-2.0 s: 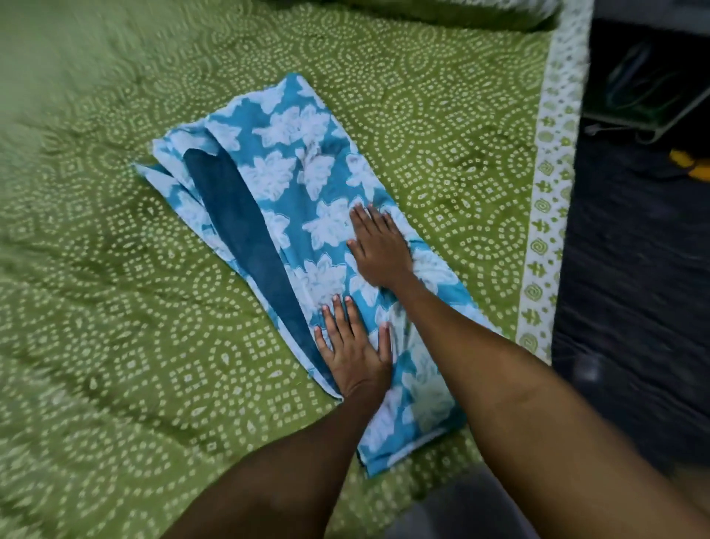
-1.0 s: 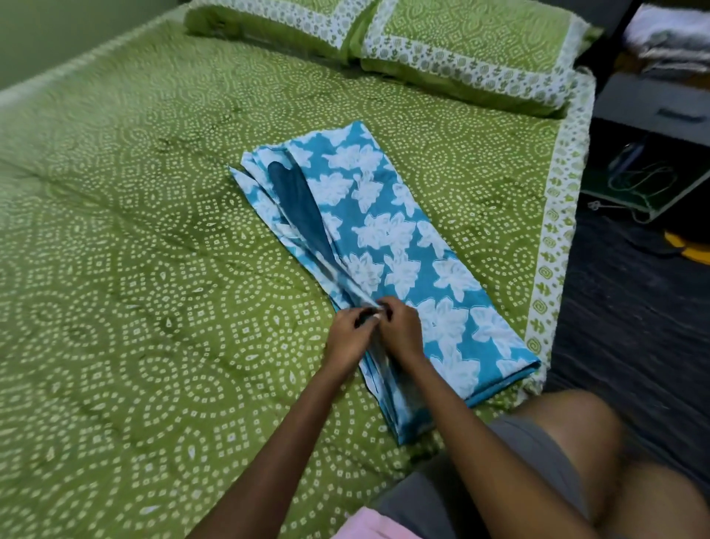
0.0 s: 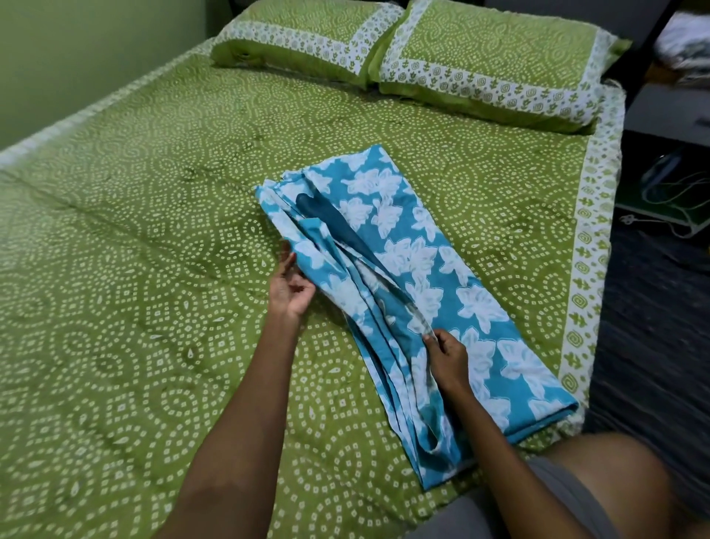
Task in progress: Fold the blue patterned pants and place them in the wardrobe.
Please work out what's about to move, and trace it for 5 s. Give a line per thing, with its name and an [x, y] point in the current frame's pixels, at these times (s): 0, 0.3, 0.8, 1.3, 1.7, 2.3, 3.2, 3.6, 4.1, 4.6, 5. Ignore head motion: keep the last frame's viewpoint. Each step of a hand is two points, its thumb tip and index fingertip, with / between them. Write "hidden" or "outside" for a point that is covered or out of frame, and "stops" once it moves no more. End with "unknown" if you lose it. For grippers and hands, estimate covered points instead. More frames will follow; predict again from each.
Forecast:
blue garment with white floral pattern (pants): [408, 289] [405, 287] [401, 292] [400, 292] [400, 289] [403, 289] [396, 288] [390, 284] stops
left hand: [300, 259]/[294, 248] [224, 300]/[203, 284] [198, 371]/[153, 369] [291, 305]/[278, 295] [356, 258]/[359, 258] [271, 262]/[279, 260] [207, 328]/[202, 321] [193, 336]/[184, 328] [216, 368]/[217, 364] [172, 337]/[151, 346] [201, 319]/[159, 321]
right hand: [427, 335]/[421, 345] [427, 336]/[422, 343] [426, 337]/[421, 343] [423, 336]/[419, 341] [422, 338]/[420, 349] [423, 338]/[420, 348] [351, 305]/[351, 298] [363, 306]/[363, 313] [375, 341]/[371, 335] [370, 320]/[370, 303] [370, 323]/[369, 317]

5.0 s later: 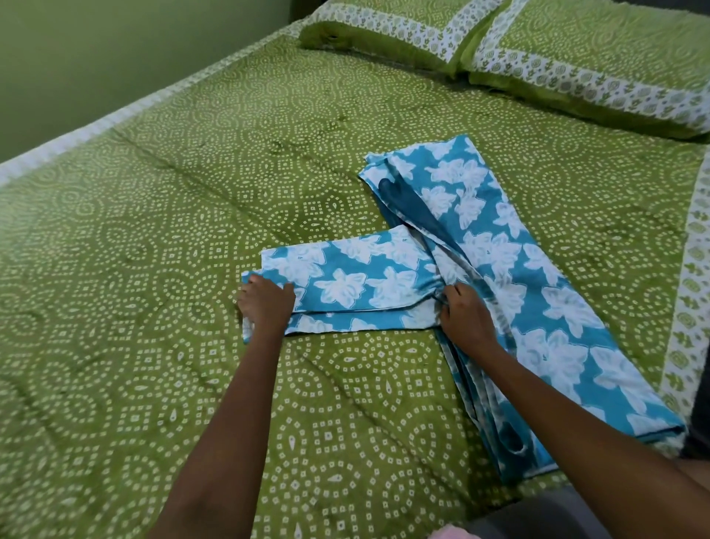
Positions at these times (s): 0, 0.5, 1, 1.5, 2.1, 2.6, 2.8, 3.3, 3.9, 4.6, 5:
blue garment with white floral pattern (pants): [479, 278] [476, 280] [476, 282] [476, 288] [495, 302] [501, 303] [499, 302] [486, 293] [474, 286] [489, 286] [479, 281]
left hand: [287, 282]/[248, 279] [256, 286]/[247, 286] [248, 303]/[231, 301] [304, 293]/[272, 277] [514, 409]/[464, 353] [535, 471]/[526, 458] [540, 478]/[536, 465] [456, 310]/[452, 319] [433, 322]/[424, 325] [465, 261]/[460, 266] [426, 174]/[434, 182]
right hand: [448, 310]/[447, 304] [454, 307]/[447, 306] [447, 322]/[440, 317] [540, 315]/[538, 307] [598, 450]/[570, 377] [673, 424]/[659, 410] [665, 439]/[654, 434] [467, 364]/[472, 350] [452, 369]/[455, 371] [484, 371]/[487, 378] [464, 385]/[469, 382]

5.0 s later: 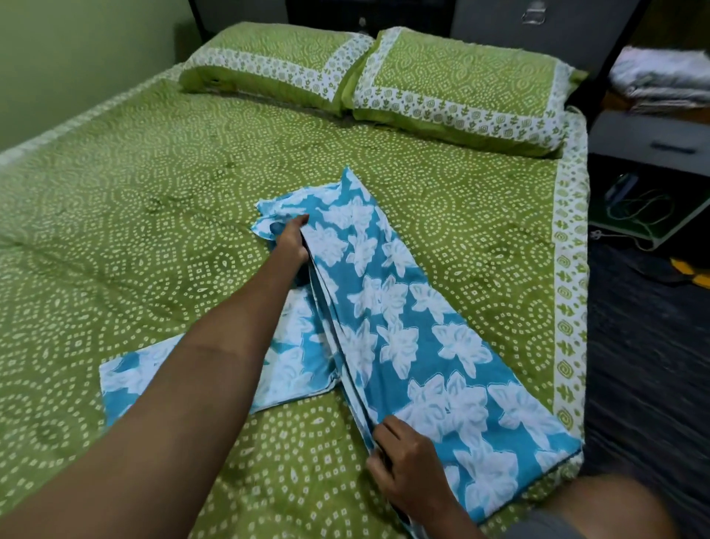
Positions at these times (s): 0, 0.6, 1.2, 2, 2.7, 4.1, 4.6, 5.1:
left hand: [312, 221]/[322, 227] [296, 199]/[291, 201] [306, 180]/[297, 183] [277, 220]/[272, 219] [346, 248]/[346, 227] [410, 347]/[391, 313] [455, 456]/[429, 421] [381, 485]/[369, 412]
right hand: [372, 451]/[377, 448] [348, 416]/[356, 392] [323, 309]/[331, 282] [324, 355]/[325, 336] [344, 275]/[351, 252] [412, 334]/[431, 313] [466, 412]/[493, 375] [481, 435]/[531, 408]

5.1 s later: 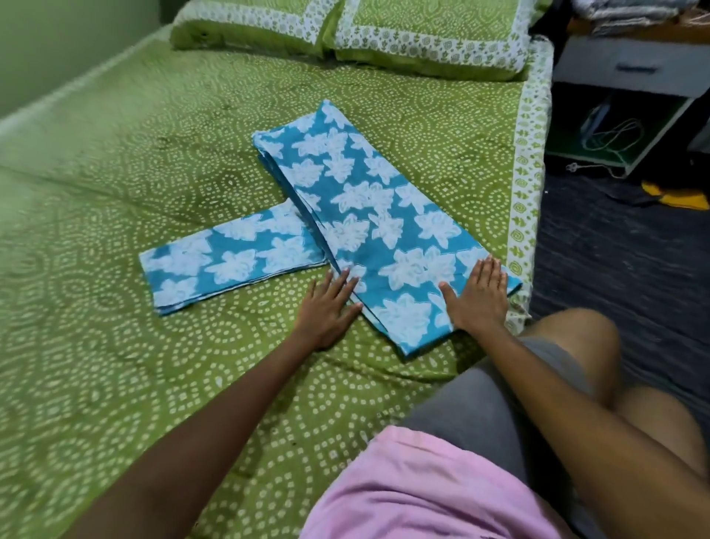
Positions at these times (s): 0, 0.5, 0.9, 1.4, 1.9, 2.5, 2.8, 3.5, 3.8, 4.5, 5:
blue garment with white floral pattern (pants): [364, 222] [366, 223] [364, 227] [375, 221] [378, 222] [366, 226] [365, 218] [371, 221] [370, 215] [368, 213] [366, 209]
left hand: [366, 305]/[357, 272] [264, 284]/[242, 283] [204, 244]/[210, 254] [366, 252]/[358, 224] [343, 213]/[337, 202] [386, 227]/[378, 202] [369, 206]/[353, 185] [369, 179]/[346, 175] [359, 177]/[348, 171] [359, 179]/[354, 163] [381, 203]/[376, 182]
right hand: [447, 283]/[487, 261] [344, 261]/[368, 233] [273, 283]/[287, 241] [392, 212]/[386, 209] [395, 217]/[398, 212] [423, 179]/[421, 172] [390, 221]/[380, 203] [401, 211]/[394, 194] [392, 211]/[391, 197] [384, 221]/[383, 209] [379, 230]/[390, 213]

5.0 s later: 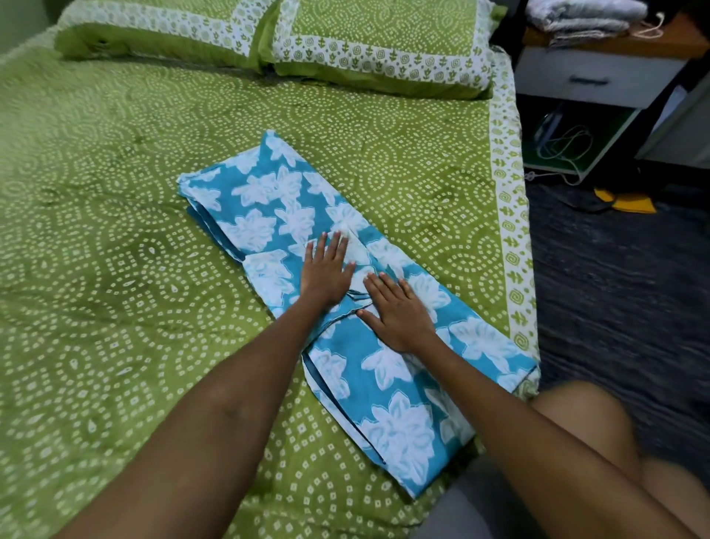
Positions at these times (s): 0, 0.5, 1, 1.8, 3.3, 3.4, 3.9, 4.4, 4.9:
blue garment with white floral pattern (pants): [338, 278] [338, 278] [340, 285] [322, 309] [319, 309] stops
left hand: [352, 262]/[343, 235] [394, 342]/[373, 305] [389, 467]/[401, 404] [290, 469]/[320, 451] [266, 394]/[254, 375] [324, 387]/[326, 359] [323, 348]/[301, 317] [288, 267]/[278, 240] [265, 211]/[220, 195]
right hand: [356, 310]/[366, 277] [404, 326]/[440, 287] [525, 369]/[485, 340] [464, 426]/[452, 426] [418, 348]/[429, 325] [355, 376]/[360, 335] [335, 346]/[335, 311] [328, 276]/[329, 251] [315, 213]/[320, 182]

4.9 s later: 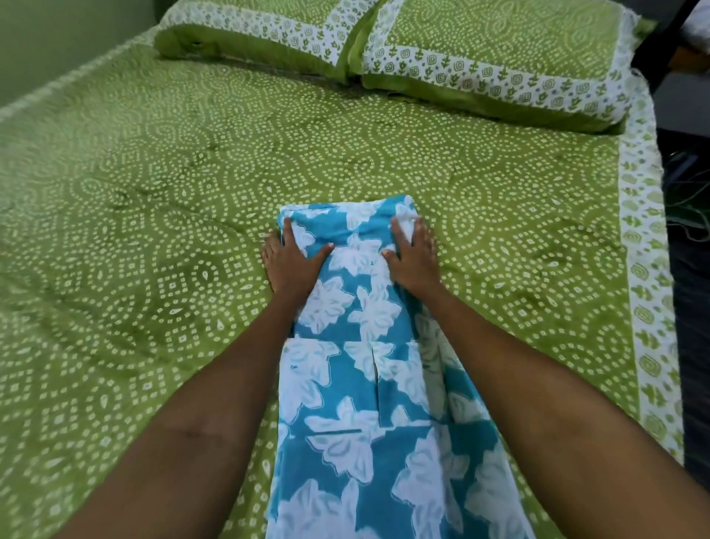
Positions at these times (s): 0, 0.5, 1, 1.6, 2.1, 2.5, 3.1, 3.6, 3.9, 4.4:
blue garment with white floral pattern (pants): [372, 372] [370, 377] [383, 404] [381, 410] [385, 412] [390, 459] [399, 518] [398, 524] outside [395, 525]
left hand: [330, 246]/[284, 220] [313, 243]/[307, 226] [289, 343]/[318, 328] [368, 324]/[347, 292] [323, 310]/[305, 297] [293, 370]/[287, 355] outside outside [401, 484]/[394, 427] [306, 430]/[307, 421]
right hand: [385, 254]/[397, 219] [415, 248]/[412, 232] [452, 314]/[438, 300] [376, 320]/[395, 289] [410, 309]/[435, 288] [475, 356]/[477, 334] outside outside [417, 473]/[409, 424] [413, 451]/[440, 410]

